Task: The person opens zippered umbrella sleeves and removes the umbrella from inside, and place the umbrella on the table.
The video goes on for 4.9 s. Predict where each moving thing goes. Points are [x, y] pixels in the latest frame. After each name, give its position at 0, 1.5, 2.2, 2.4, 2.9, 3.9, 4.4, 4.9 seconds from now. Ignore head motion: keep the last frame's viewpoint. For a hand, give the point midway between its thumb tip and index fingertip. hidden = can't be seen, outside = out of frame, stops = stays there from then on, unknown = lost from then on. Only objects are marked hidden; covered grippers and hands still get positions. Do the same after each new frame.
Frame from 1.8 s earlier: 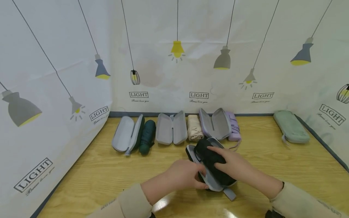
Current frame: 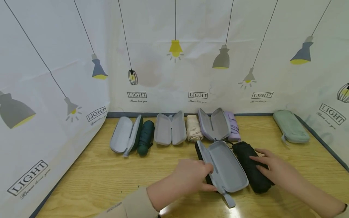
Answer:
black zippered umbrella case with grey lining: [222, 167] [247, 169] [257, 160] [259, 156] [260, 150] [255, 136] [252, 130] [250, 125]
black folded umbrella: [252, 167] [275, 166] [286, 163] [287, 160] [286, 155] [275, 136] [270, 128] [267, 124]
left hand: [210, 179] [233, 181] [244, 171] [246, 167] [249, 158] [250, 141] [242, 137] [244, 133]
right hand: [248, 161] [269, 167] [280, 167] [282, 164] [280, 160] [268, 149] [265, 143] [262, 138]

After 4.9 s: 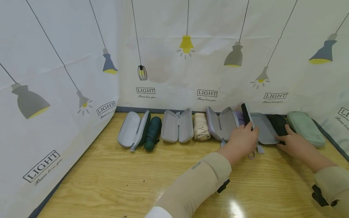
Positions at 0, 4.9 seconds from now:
black folded umbrella: [279, 126] [285, 130]
mint green zippered umbrella case: [306, 128] [305, 168]
left hand: [254, 134] [267, 174]
right hand: [272, 140] [312, 169]

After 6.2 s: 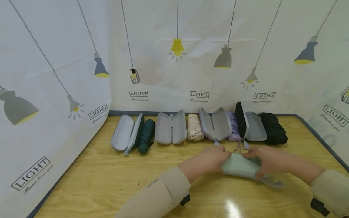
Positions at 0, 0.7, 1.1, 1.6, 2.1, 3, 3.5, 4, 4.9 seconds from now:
mint green zippered umbrella case: [243, 166] [217, 164] [204, 163] [199, 163] [202, 163] [201, 161] [202, 165] [207, 169] [205, 167]
left hand: [225, 162] [203, 162] [192, 161] [188, 158] [187, 160] [187, 163] [186, 165] [190, 165] [226, 196]
right hand: [245, 165] [222, 162] [211, 160] [206, 161] [227, 171] [222, 167] [228, 168] [228, 162] [231, 163]

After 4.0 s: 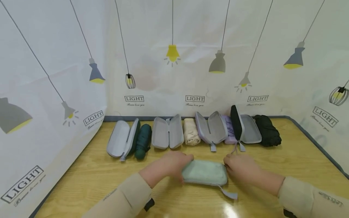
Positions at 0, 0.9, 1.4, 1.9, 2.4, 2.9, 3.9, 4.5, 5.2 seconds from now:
mint green zippered umbrella case: [204, 173] [203, 170] [203, 170] [203, 171] [202, 170] [207, 174] [210, 177] [211, 177] [205, 175]
left hand: [188, 169] [224, 199] [220, 198] [223, 200] [219, 190] [204, 173] [203, 172] [200, 171] [191, 175]
right hand: [225, 164] [228, 166] [228, 166] [227, 166] [228, 168] [229, 179] [216, 163] [217, 163] [219, 170]

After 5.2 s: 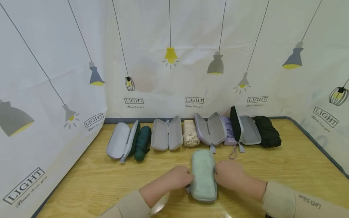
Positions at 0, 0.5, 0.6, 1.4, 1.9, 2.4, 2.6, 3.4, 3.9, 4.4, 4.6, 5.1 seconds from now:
left hand: [190, 177] [199, 174] [198, 174] [193, 173] [193, 172] [195, 173] [193, 171] [188, 161] [201, 170] [202, 173] stops
right hand: [218, 171] [213, 177] [213, 178] [227, 178] [230, 175] [227, 169] [228, 173] [228, 192] [216, 199] [218, 191] [217, 183] [216, 167]

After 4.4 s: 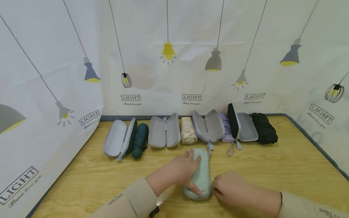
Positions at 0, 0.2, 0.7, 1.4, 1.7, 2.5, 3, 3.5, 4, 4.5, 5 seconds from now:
mint green zippered umbrella case: [198, 174] [198, 174] [198, 174] [198, 175] [198, 175] [196, 175] [199, 173] [202, 173] [205, 173] [209, 173] [210, 171]
left hand: [200, 170] [200, 171] [200, 171] [200, 170] [198, 171] [188, 160] [187, 149] [188, 152] stops
right hand: [216, 188] [215, 180] [213, 164] [209, 161] [201, 165] [189, 172] [192, 169] [194, 159] [198, 153] [204, 161] [202, 166]

